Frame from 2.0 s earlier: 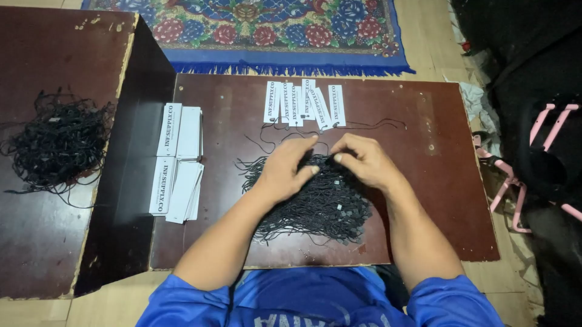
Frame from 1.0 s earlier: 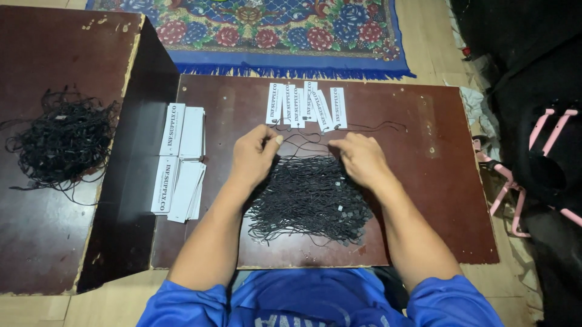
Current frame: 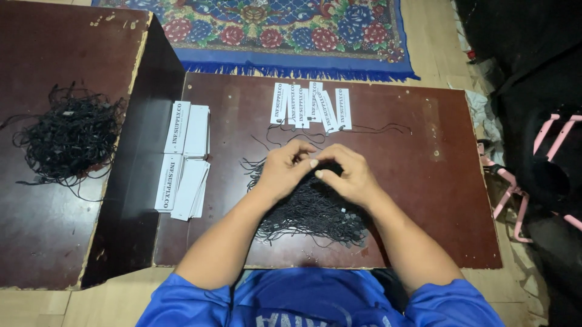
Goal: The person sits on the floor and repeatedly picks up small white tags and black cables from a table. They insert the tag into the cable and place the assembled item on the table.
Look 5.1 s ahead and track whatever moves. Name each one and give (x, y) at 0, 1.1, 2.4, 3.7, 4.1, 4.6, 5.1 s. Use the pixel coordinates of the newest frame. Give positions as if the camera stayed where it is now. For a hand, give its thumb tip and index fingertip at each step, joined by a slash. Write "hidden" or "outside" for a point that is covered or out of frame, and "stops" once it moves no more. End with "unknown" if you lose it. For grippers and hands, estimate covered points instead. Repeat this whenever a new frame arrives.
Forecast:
white printed tag: (197, 130) (197, 130) (197, 130) (197, 130) (193, 122) (203, 119) (308, 158)
left hand: (313, 162)/(314, 151) (311, 164)/(319, 153) (202, 128)/(186, 126) (199, 124)/(191, 126) (194, 126)/(193, 126) (208, 121)/(209, 117) (300, 161)/(306, 138)
right hand: (317, 172)/(316, 160) (319, 165)/(321, 168) (326, 159)/(324, 162) (325, 160)/(326, 163) (324, 160)/(325, 164) (325, 160)/(325, 164) (328, 155)/(328, 159)

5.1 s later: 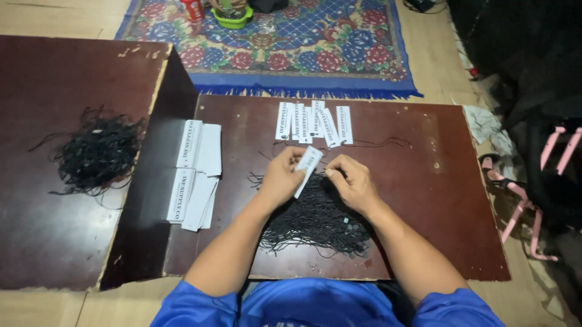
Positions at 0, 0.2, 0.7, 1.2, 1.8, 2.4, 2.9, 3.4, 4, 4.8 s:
white printed tag: (307, 170) (318, 179) (322, 175) (324, 196) (311, 196) (304, 203) (321, 148) (342, 130) (355, 124) (364, 119)
thin black cord: (326, 170) (331, 166) (332, 164) (324, 177) (318, 178) (316, 179) (312, 161) (332, 161) (368, 142) (379, 139)
left hand: (302, 175)/(307, 152) (313, 186)/(321, 163) (319, 189)/(327, 163) (317, 174)/(323, 174) (317, 173)/(318, 178) (314, 168)/(314, 173) (289, 150)/(289, 153) (306, 169)/(307, 159) (304, 169)/(301, 171) (301, 163)/(308, 157)
right hand: (328, 169)/(328, 172) (332, 165)/(331, 168) (335, 162)/(333, 166) (327, 174)/(327, 178) (322, 176)/(324, 178) (320, 182)/(319, 174) (338, 162)/(341, 161) (353, 150)/(356, 147) (366, 145)/(365, 133) (370, 145)/(374, 129)

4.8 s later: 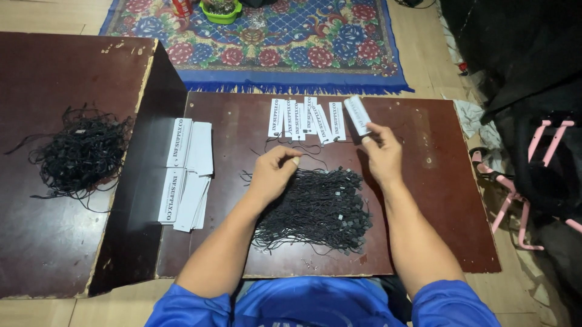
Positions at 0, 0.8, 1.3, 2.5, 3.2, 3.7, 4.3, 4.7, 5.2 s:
white printed tag: (357, 115) (348, 122) stops
thin black cord: hidden hidden (318, 164) (321, 164) (322, 153) (314, 146) (311, 157) (315, 177) (314, 171)
left hand: (295, 160)/(301, 154) (293, 160)/(296, 155) (305, 173)/(307, 167) (309, 179)/(314, 160) (297, 158)/(299, 162) (268, 141)/(272, 143) (276, 145)/(274, 156) (316, 172)/(308, 182) (313, 167)/(305, 175)
right hand: (363, 141)/(367, 125) (326, 168)/(327, 166) (325, 171)/(332, 169) (333, 164)/(328, 161) (351, 151)/(346, 149) (358, 152)/(354, 147) (348, 166)/(342, 166) (313, 181)/(313, 174) (316, 174)/(318, 177)

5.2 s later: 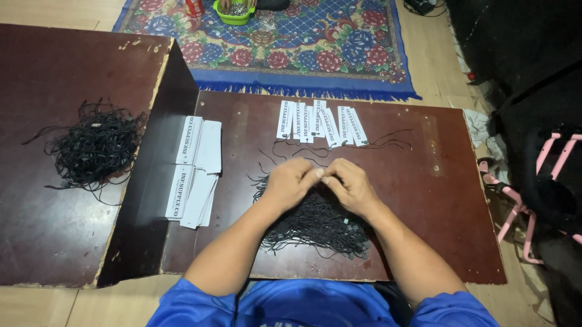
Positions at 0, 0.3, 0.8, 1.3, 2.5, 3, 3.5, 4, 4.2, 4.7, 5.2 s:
white printed tag: hidden hidden hidden hidden hidden (209, 129) (206, 127) (233, 138) (261, 146) (298, 152) (298, 158)
left hand: (321, 170)/(312, 177) (240, 142)/(225, 138) (211, 143)/(201, 141) (203, 138)/(199, 138) (235, 152)/(218, 126) (205, 145)/(197, 129) (199, 135)/(200, 137) (235, 134)/(236, 137) (261, 146)/(259, 131) (298, 155)/(301, 149) (307, 161)/(300, 158)

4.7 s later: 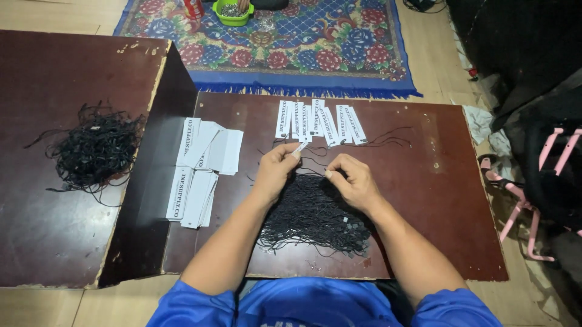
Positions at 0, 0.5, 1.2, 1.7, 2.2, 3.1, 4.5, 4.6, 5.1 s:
white printed tag: (297, 152) (297, 157) (312, 174) (322, 170) (313, 194) (400, 114) (368, 131) stops
thin black cord: (326, 172) (326, 171) (325, 169) (327, 168) (320, 174) (379, 143) (398, 154) stops
left hand: (297, 154)/(300, 148) (306, 160)/(299, 157) (309, 170)/(314, 160) (321, 181)/(328, 162) (317, 169)/(319, 175) (294, 162)/(299, 163) (287, 161)/(291, 153) (285, 158)/(287, 148) (288, 155)/(290, 145)
right hand: (327, 171)/(330, 175) (328, 169)/(329, 174) (329, 167)/(329, 172) (331, 164)/(332, 170) (323, 173)/(324, 173) (392, 136)/(391, 135) (351, 159)/(344, 158) (350, 161)/(342, 160) (340, 166)/(339, 163)

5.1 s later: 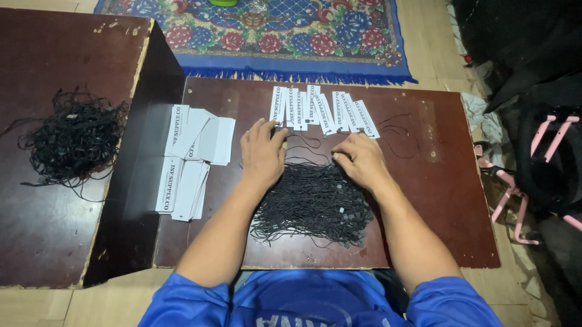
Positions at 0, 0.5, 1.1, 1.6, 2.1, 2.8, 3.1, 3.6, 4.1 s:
thin black cord: (311, 159) (311, 159) (324, 160) (306, 143) (306, 152) (317, 160) (319, 168) (315, 162) (314, 162)
left hand: (282, 144)/(285, 133) (286, 149)/(291, 141) (316, 169)/(317, 166) (274, 136)/(275, 138) (275, 138)/(277, 140) (306, 157)/(303, 163) (318, 164)/(309, 177) (313, 159)/(305, 166) (200, 130)/(186, 127)
right hand: (336, 156)/(335, 153) (328, 165)/(334, 161) (333, 157)/(329, 155) (348, 153)/(337, 149) (343, 157)/(336, 160) (325, 168)/(322, 159) (312, 172)/(313, 170) (317, 163)/(316, 166) (315, 162)/(314, 163)

